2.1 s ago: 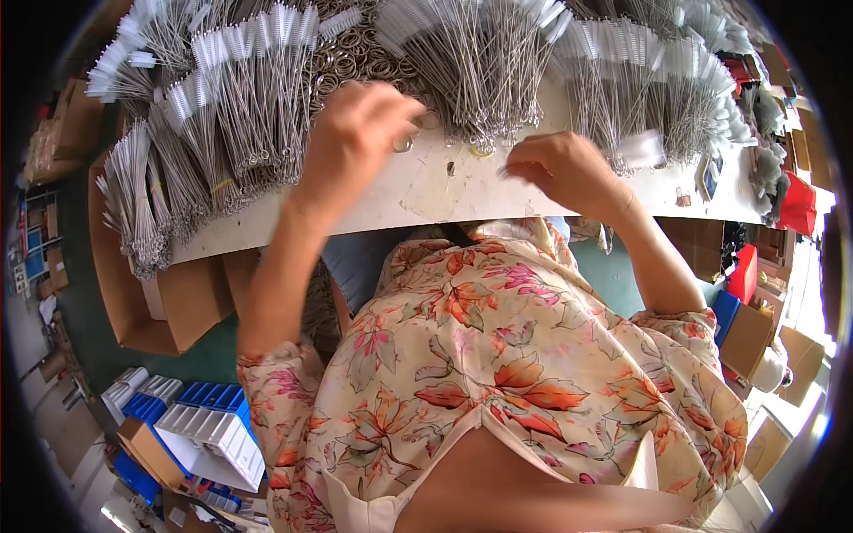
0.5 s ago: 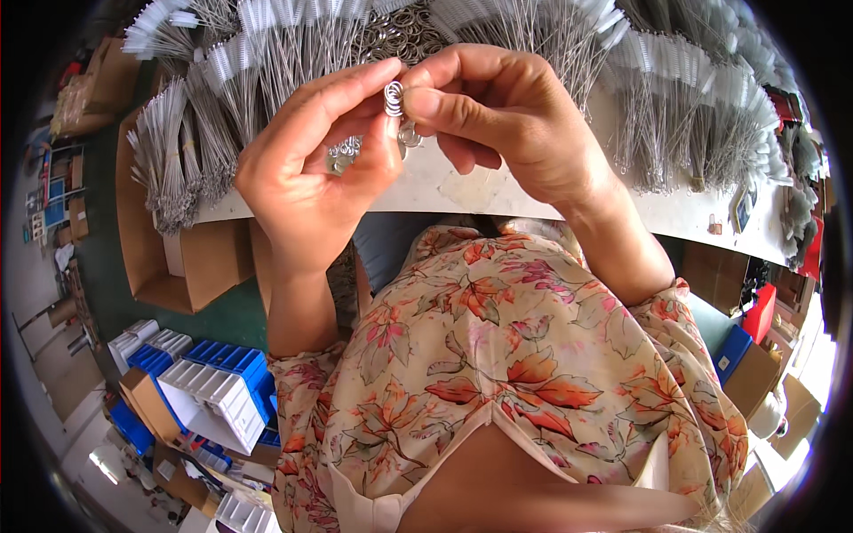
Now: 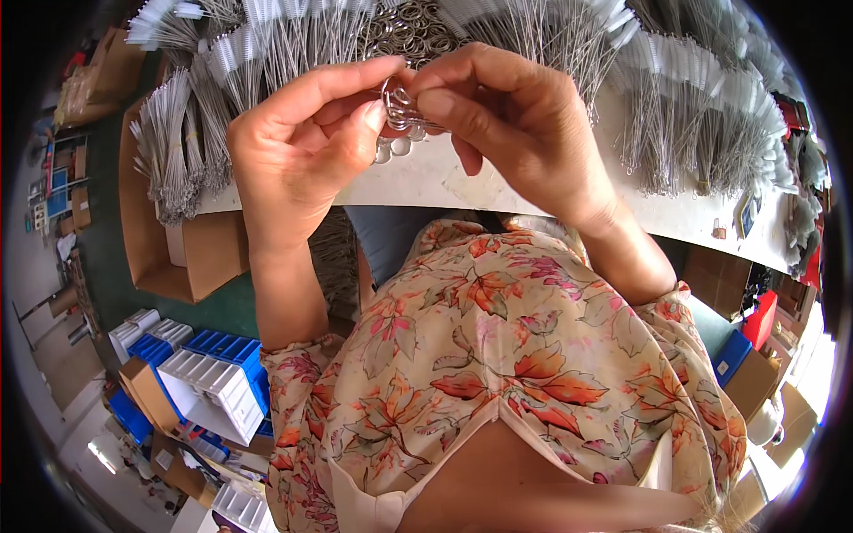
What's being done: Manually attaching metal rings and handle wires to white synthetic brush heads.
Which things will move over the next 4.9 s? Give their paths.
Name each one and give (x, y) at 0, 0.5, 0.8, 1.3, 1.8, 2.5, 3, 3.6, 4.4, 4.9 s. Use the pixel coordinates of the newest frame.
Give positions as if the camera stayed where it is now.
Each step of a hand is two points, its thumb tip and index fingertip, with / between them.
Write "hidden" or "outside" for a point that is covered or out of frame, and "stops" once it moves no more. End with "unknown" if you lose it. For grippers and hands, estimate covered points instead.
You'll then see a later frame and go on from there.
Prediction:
metal split ring: (395, 97) (408, 100) (424, 168) (407, 182) (407, 182) (407, 182) (407, 182) (407, 182) hidden hidden
bunch of white wire brushes: (460, 128) (507, 128) (521, 174) (504, 174) stops
bunch of thin white wire brushes: hidden hidden hidden (574, 68) (595, 28) (699, 116) (754, 120) (806, 151) (506, 148) (523, 166)
left hand: (379, 106)/(389, 63) (390, 99)/(405, 60) (375, 106)/(383, 92) (301, 37)/(288, 46) (152, 97)/(160, 101) (185, 124)/(187, 132) (171, 115)/(178, 102) (242, 87)/(268, 78) (514, 128)/(532, 107) (470, 158)/(456, 127)
right hand: (428, 103)/(421, 98) (440, 100)/(432, 93) (459, 179)/(439, 168) (561, 61)/(562, 56) (580, 22)/(579, 23) (699, 112)/(695, 107) (758, 107)/(750, 100) (803, 136)/(801, 140) (539, 42)/(522, 45) (476, 139)/(467, 152)

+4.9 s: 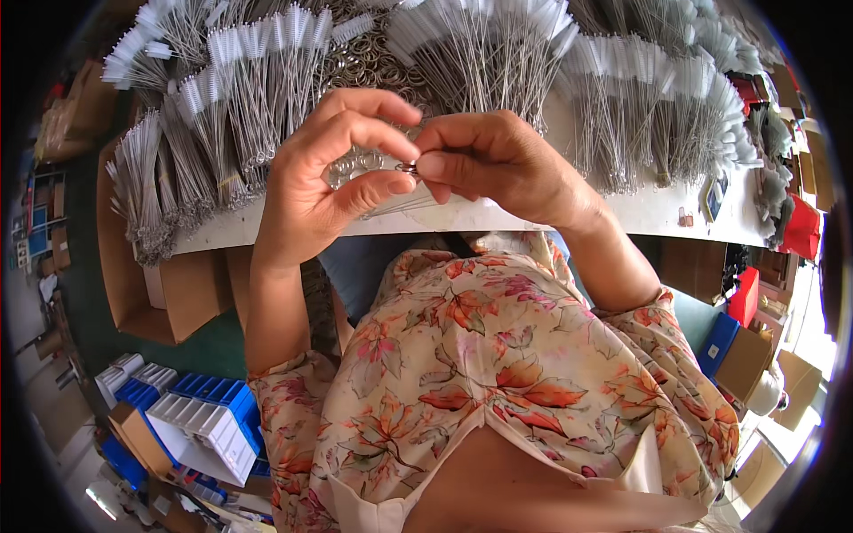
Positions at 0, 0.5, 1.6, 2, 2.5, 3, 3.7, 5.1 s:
metal split ring: hidden (365, 212) (369, 121) (357, 83) (375, 69) (372, 68) (332, 64) (185, 333)
bunch of white wire brushes: (407, 205) (448, 196) (421, 151) (429, 150) (422, 137) (419, 120) (391, 139) (214, 351)
bunch of thin white wire brushes: (473, 187) (621, 220) (440, 135) (495, 167) (491, 189) (436, 85) (395, 111) (215, 349)
left hand: (419, 185)/(403, 155) (364, 219)/(354, 212) (343, 142)/(341, 68) (310, 116)/(325, 29) (323, 99)/(350, 17) (322, 94)/(336, 14) (300, 91)/(318, 20) (172, 310)/(188, 295)
right hand: (424, 165)/(417, 179) (563, 212)/(560, 201) (425, 125)/(412, 137) (476, 105)/(436, 114) (470, 148)/(440, 150) (411, 32)/(373, 52) (380, 72)/(367, 64) (292, 247)/(295, 237)

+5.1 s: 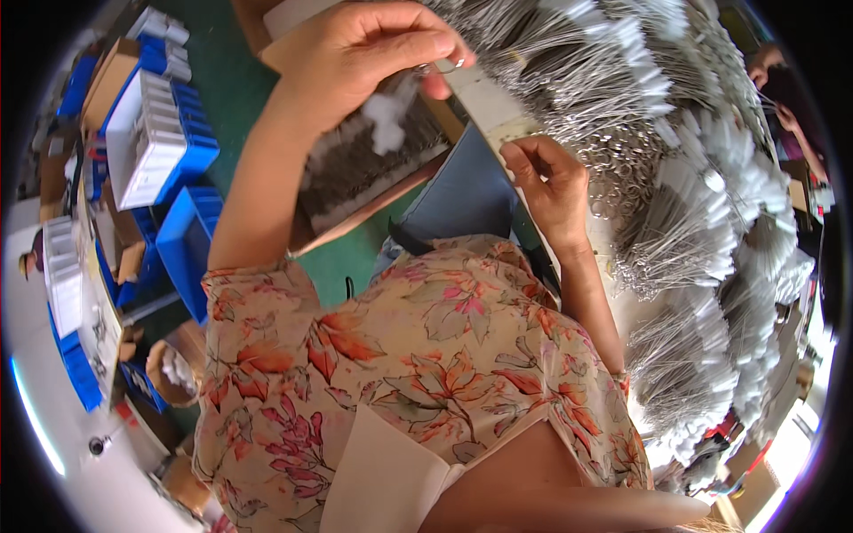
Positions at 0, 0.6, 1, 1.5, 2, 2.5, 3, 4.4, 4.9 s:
bunch of white wire brushes: (397, 104) (330, 167) hidden hidden hidden hidden hidden hidden hidden
bunch of thin white wire brushes: (397, 104) (330, 167) hidden hidden hidden hidden hidden hidden hidden
bunch of white wire brushes: hidden hidden hidden hidden (743, 262) (721, 212) (765, 269) (735, 360) (772, 380)
left hand: (451, 40)/(462, 56) (370, 182)/(375, 176) (416, 160)/(419, 154) outside unknown
right hand: (509, 151)/(514, 149) (492, 187)/(498, 186) (497, 190)/(503, 187) (692, 256)/(694, 252) (746, 259)/(745, 258) (723, 203)/(718, 214) (766, 259)/(763, 252) (732, 356)/(739, 354) (786, 367)/(788, 366)

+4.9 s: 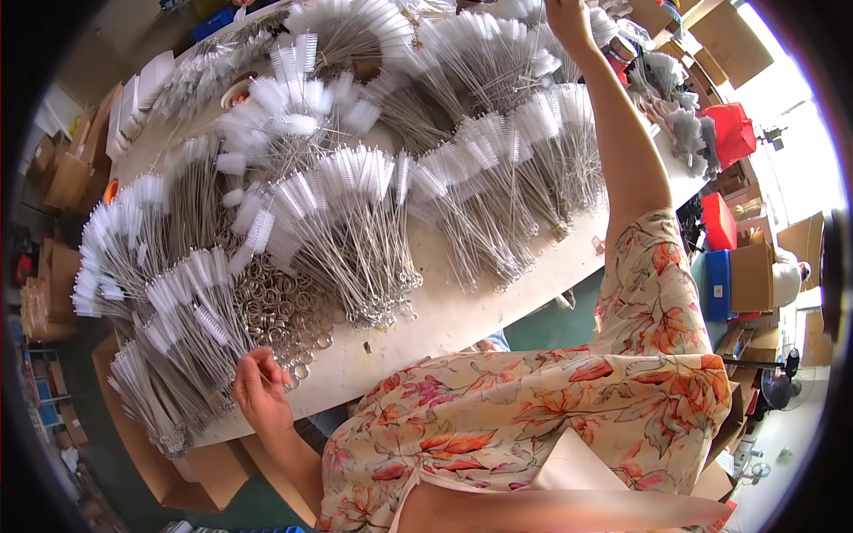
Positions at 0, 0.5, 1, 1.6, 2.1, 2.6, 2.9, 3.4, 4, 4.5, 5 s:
bunch of white wire brushes: (560, 20) (306, 215) (362, 334) (402, 401) (443, 310) (364, 343) (351, 361) (362, 345) (319, 356) (316, 357) (320, 364)
metal split ring: hidden hidden hidden hidden (294, 307) (295, 341) (305, 355) (296, 379) (286, 373) stops
left hand: (244, 359)/(264, 349) (308, 261)/(297, 238) (339, 342)/(324, 339) (369, 428)/(348, 419) (303, 322)/(301, 317) (281, 354)/(281, 339) (295, 369)/(297, 362) (291, 391)/(278, 368) (288, 392)/(240, 374) (289, 382)/(250, 365) (283, 384)/(251, 363)
right hand: outside (276, 252)/(283, 255) (318, 266)/(304, 282) (358, 412)/(369, 418) (381, 337)/(376, 332) (308, 376)/(303, 370) (317, 386)/(315, 383) (321, 395)/(312, 387) (286, 375)/(291, 375) (286, 377)/(288, 372) (294, 384)/(294, 377)

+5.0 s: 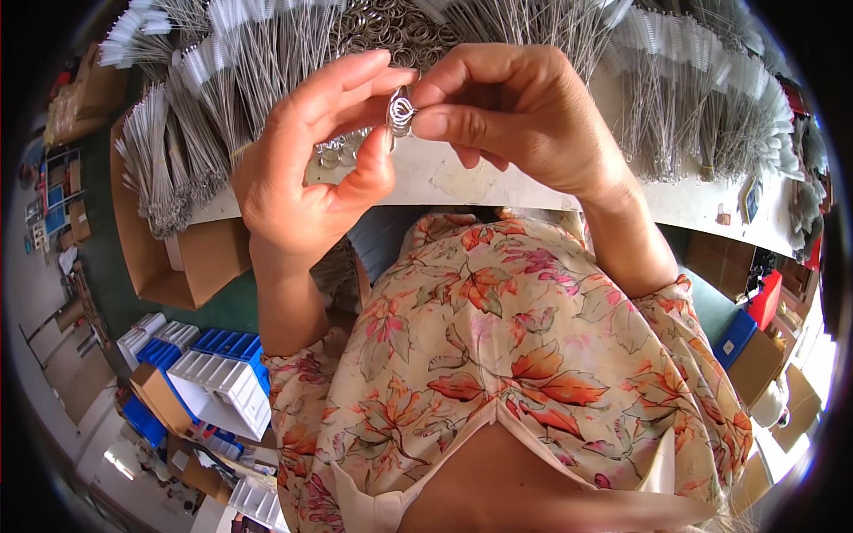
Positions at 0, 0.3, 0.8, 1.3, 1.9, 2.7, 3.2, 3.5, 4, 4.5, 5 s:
bunch of white wire brushes: (446, 127) (456, 133) (461, 134) (509, 145) (497, 164) stops
metal split ring: (400, 112) (411, 113) (412, 110) (422, 119) (415, 148) (408, 176) stops
bunch of thin white wire brushes: hidden hidden hidden hidden hidden (614, 55) (653, 1) (715, 96) (766, 122) (785, 137) outside
left hand: (390, 119)/(363, 54) (400, 133)/(360, 50) (387, 125)/(338, 44) (397, 125)/(387, 48) (295, 25)/(285, 34) (178, 124)/(179, 128) (146, 120)/(144, 116) (148, 121)/(156, 111) (160, 113)/(176, 99) (172, 118)/(197, 99) (531, 56)/(543, 12)
right hand: (424, 119)/(420, 114) (431, 129)/(427, 133) (436, 114)/(423, 94) (443, 122)/(427, 101) (435, 222)/(412, 180) (611, 51)/(611, 52) outside (721, 85)/(723, 89) (773, 105)/(765, 98) (780, 117)/(778, 119) outside

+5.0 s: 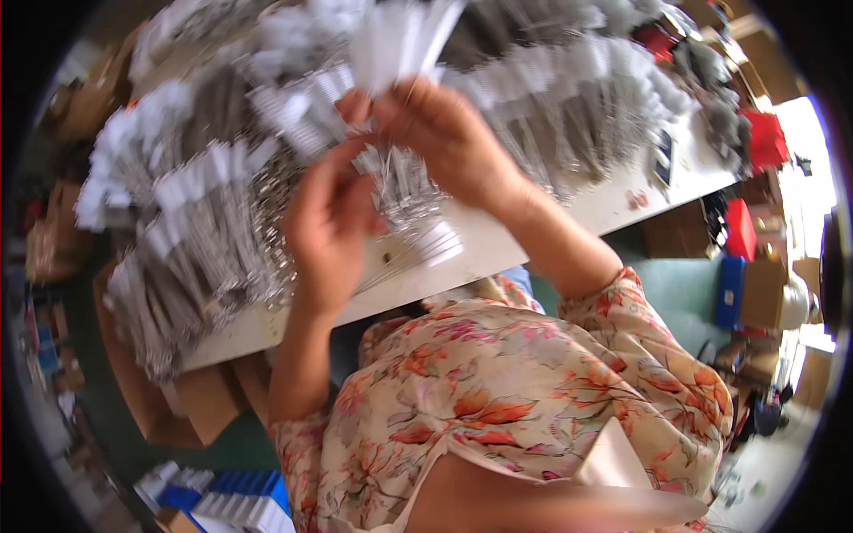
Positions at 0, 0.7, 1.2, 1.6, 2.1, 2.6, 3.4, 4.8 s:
bunch of white wire brushes: (407, 261) (407, 261) (404, 261) (402, 261) (365, 272) (365, 258) (325, 270) (279, 383)
metal split ring: (334, 300) (334, 300) (333, 299) (332, 298) (307, 279) (310, 261) (278, 255) (292, 351)
bunch of thin white wire brushes: (393, 107) (369, 204) (420, 279) (545, 229) (380, 287) (338, 246) (321, 265) (273, 394)
left hand: (368, 181)/(364, 143) (330, 252)/(204, 150) (374, 289)/(353, 271) (333, 297)/(325, 300) (299, 288)/(306, 278) (304, 273)/(264, 226) (266, 252)/(279, 237) (287, 356)/(290, 357)
right hand: (379, 109)/(360, 110) (348, 206)/(343, 215) (364, 274)/(376, 290) (483, 241)/(480, 237) (345, 296)/(343, 296) (317, 237)/(315, 250) (307, 259)/(307, 257) (350, 265)/(346, 266)

